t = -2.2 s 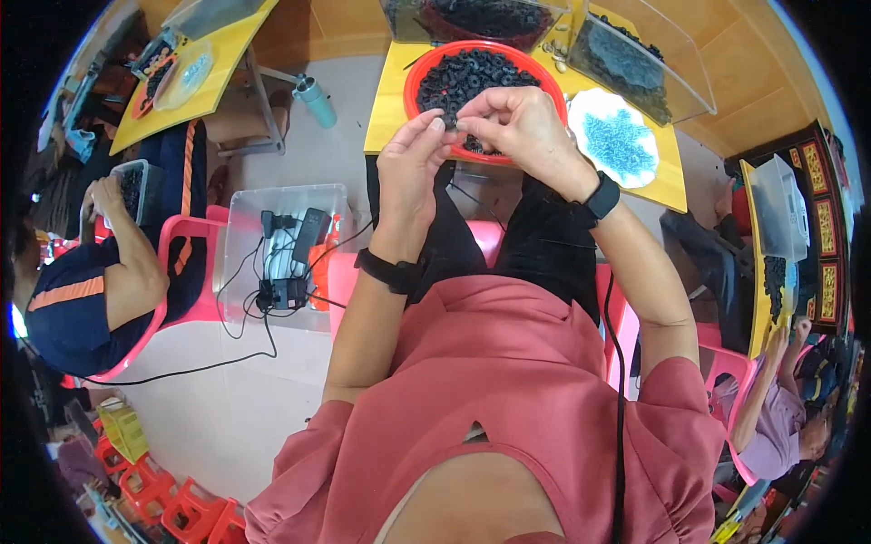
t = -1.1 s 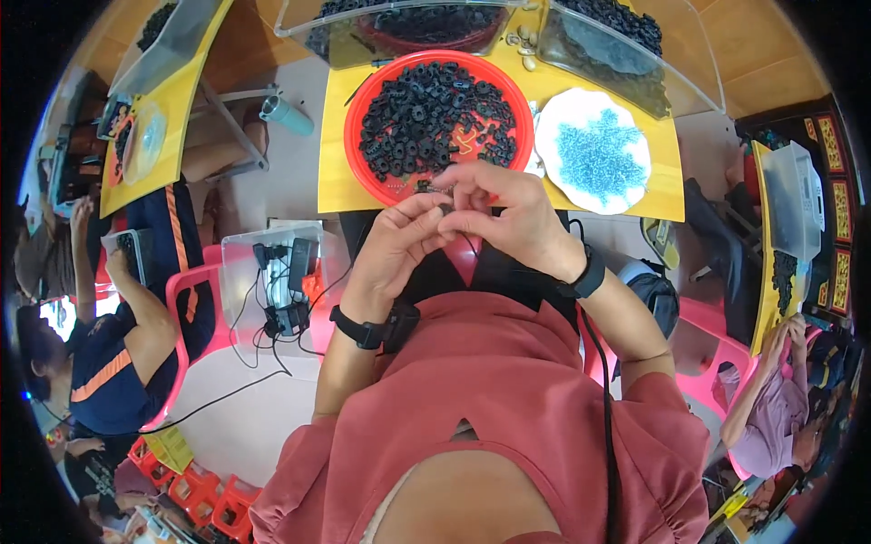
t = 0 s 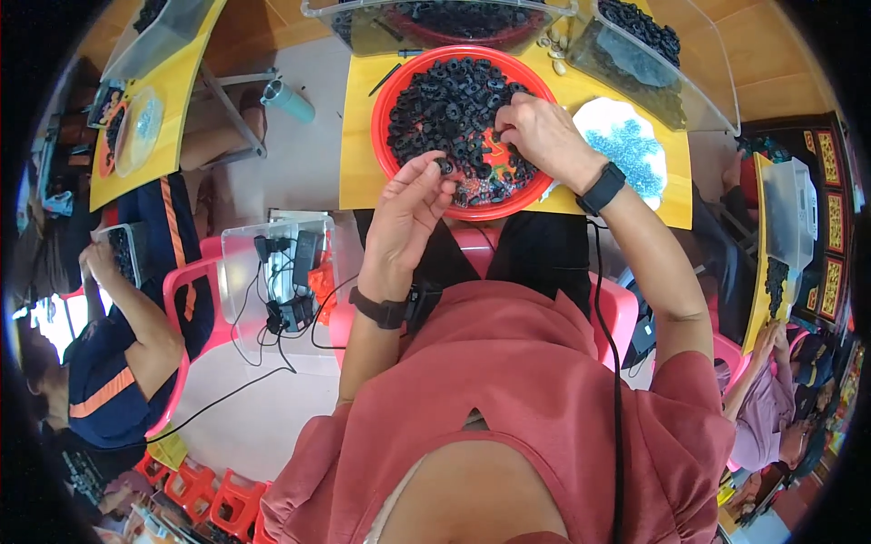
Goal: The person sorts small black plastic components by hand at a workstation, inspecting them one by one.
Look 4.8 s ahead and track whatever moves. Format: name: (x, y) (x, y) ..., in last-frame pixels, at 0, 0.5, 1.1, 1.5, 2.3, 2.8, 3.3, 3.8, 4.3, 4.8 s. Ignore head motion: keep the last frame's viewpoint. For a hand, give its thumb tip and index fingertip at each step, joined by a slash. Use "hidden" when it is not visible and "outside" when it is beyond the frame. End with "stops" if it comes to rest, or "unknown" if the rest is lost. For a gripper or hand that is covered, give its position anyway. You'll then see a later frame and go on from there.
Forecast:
small black plastic ring: (445, 166) (449, 164) (453, 162) (475, 161) (482, 185) (505, 201) (515, 205) (492, 179) (490, 183) (493, 192)
right hand: (510, 139)/(508, 127) (506, 143)/(497, 133) (496, 165)/(498, 157) (500, 175)/(497, 168) (498, 194)/(522, 170) (515, 214)/(530, 176) (521, 228)/(501, 183) (507, 211)/(506, 176) (513, 206)/(512, 193) (514, 206)/(510, 202)

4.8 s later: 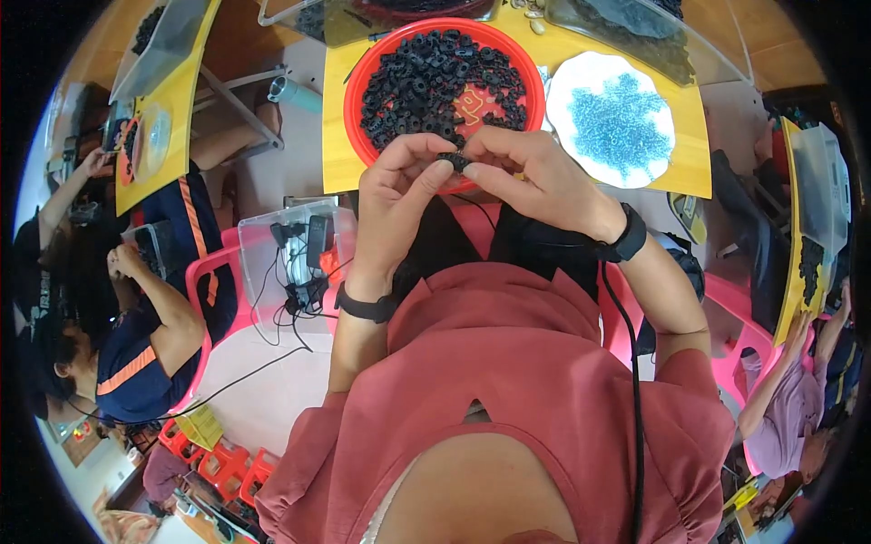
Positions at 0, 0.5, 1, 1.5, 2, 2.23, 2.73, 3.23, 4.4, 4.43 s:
small black plastic ring: (453, 160) (457, 162) (464, 165) (467, 173) (463, 166) (464, 173) (465, 172) (464, 180) (461, 166) (458, 165)
left hand: (446, 165)/(446, 146) (450, 165)/(452, 149) (456, 171)/(456, 157) (461, 175)/(463, 163) (451, 168)/(455, 158) (459, 175)/(459, 165) (458, 180)/(455, 173) (456, 185)/(456, 175) (461, 172)/(461, 159) (457, 170)/(458, 158)
right hand: (474, 173)/(474, 169) (480, 176)/(485, 169) (486, 176)/(489, 169) (492, 184)/(497, 177) (487, 179)/(492, 172) (485, 182)/(492, 176) (485, 185)/(489, 181) (478, 189)/(484, 196) (482, 152)/(488, 149) (484, 150)/(490, 146)

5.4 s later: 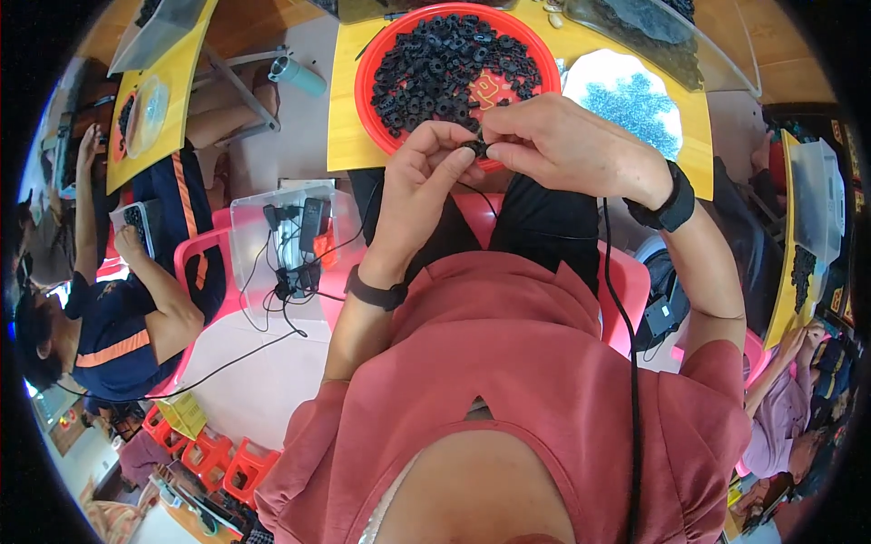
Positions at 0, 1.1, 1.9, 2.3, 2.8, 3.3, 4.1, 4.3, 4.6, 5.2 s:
small black plastic ring: (474, 148) (472, 160) (473, 145) (475, 127) (485, 122) (516, 111) hidden hidden hidden hidden
left hand: (468, 152)/(471, 139) (467, 164)/(470, 133) (467, 147)/(460, 118) (471, 132)/(456, 105) (478, 126)/(490, 130) (463, 123)/(476, 113) (212, 356)/(224, 346) (202, 364)/(215, 352) (128, 304)/(136, 281) (75, 342)/(62, 300)
right hand: (500, 151)/(510, 148) (496, 160)/(497, 167) (501, 138)/(495, 148) (491, 148)/(486, 132) (489, 145)/(491, 110) (520, 128)/(521, 88) unknown

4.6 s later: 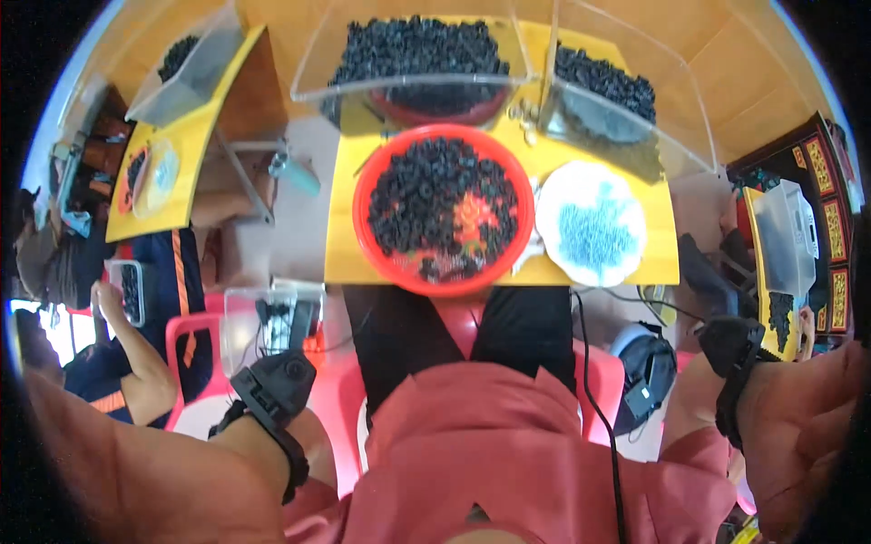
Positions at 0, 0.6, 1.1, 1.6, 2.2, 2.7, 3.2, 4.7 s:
small black plastic ring: hidden hidden hidden hidden hidden (441, 253) (422, 249) (468, 235)
left hand: (176, 385)/(185, 366) (125, 409)/(119, 369) (204, 389)/(189, 344) (191, 427)/(164, 384) (336, 240)/(346, 231) (432, 255)/(434, 242) (418, 248)/(426, 234) (459, 236)/(460, 232)

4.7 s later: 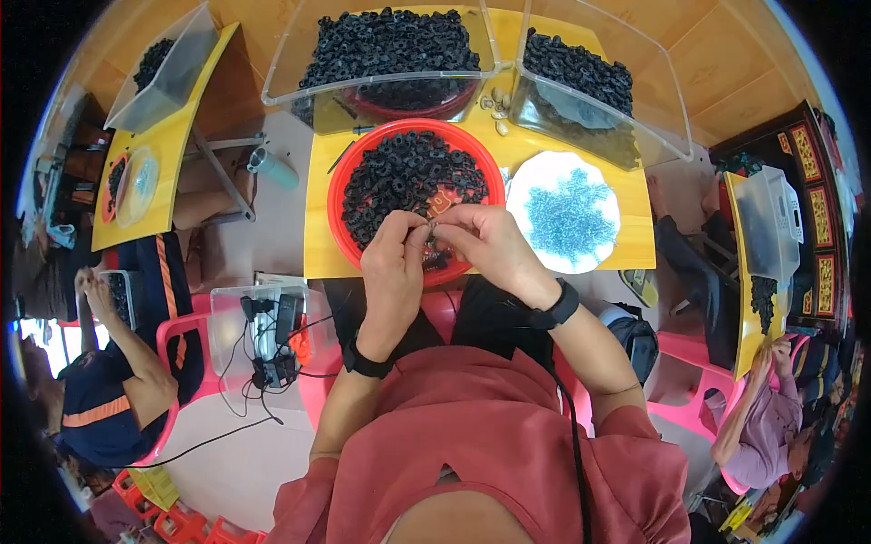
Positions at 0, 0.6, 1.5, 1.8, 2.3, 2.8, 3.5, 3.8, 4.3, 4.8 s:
small black plastic ring: (430, 228) (430, 220) (413, 223) (408, 224) (429, 234) (432, 258) (414, 247) (426, 242) stops
left hand: (422, 231)/(422, 227) (425, 220)/(429, 228) (411, 218)/(417, 220) (394, 215)/(413, 204) (417, 234)/(424, 221) (418, 258)/(426, 246) (399, 249)/(406, 238) (410, 247)/(418, 232) (401, 242)/(416, 224) (411, 250)/(420, 234)
right hand: (440, 235)/(435, 234) (448, 228)/(446, 229) (453, 231)/(453, 223) (465, 229)/(462, 217) (453, 242)/(450, 231) (451, 250)/(456, 244) (452, 204)/(455, 197) (449, 236)/(446, 226) (450, 242)/(451, 220) (446, 251)/(445, 228)

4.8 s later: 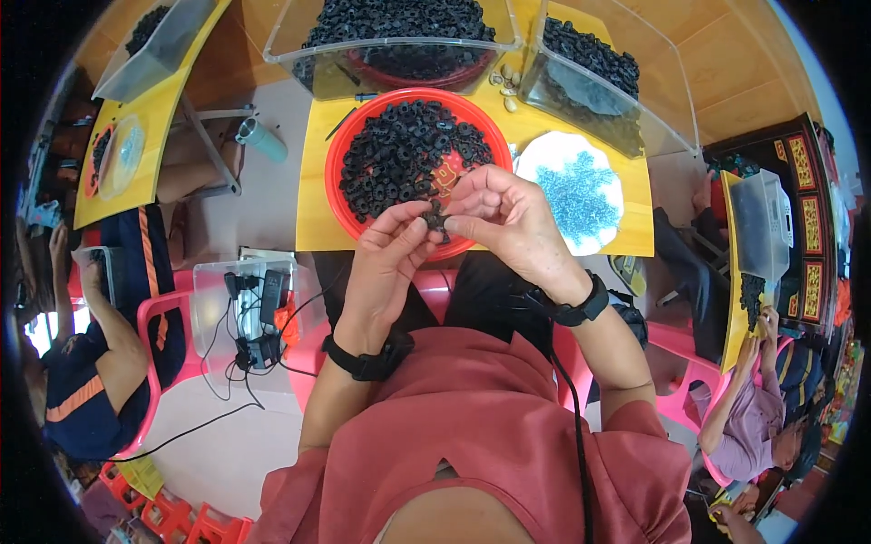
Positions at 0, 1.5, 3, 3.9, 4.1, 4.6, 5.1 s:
small black plastic ring: (434, 219) (454, 269) hidden hidden hidden hidden hidden
small black plastic ring: hidden hidden hidden (400, 211) (401, 212) (418, 216) (429, 225)
left hand: (415, 222)/(425, 206) (443, 271)/(447, 259) (414, 228)/(408, 213) (390, 211)/(396, 198) (389, 211)/(396, 198) (402, 218)/(411, 202) (414, 226)/(422, 211)
right hand: (454, 224)/(454, 200) (468, 274)/(449, 248) (458, 147)/(449, 131) (462, 203)/(459, 198) (459, 208)/(462, 203) (447, 225)/(454, 224) (446, 229)/(449, 218)

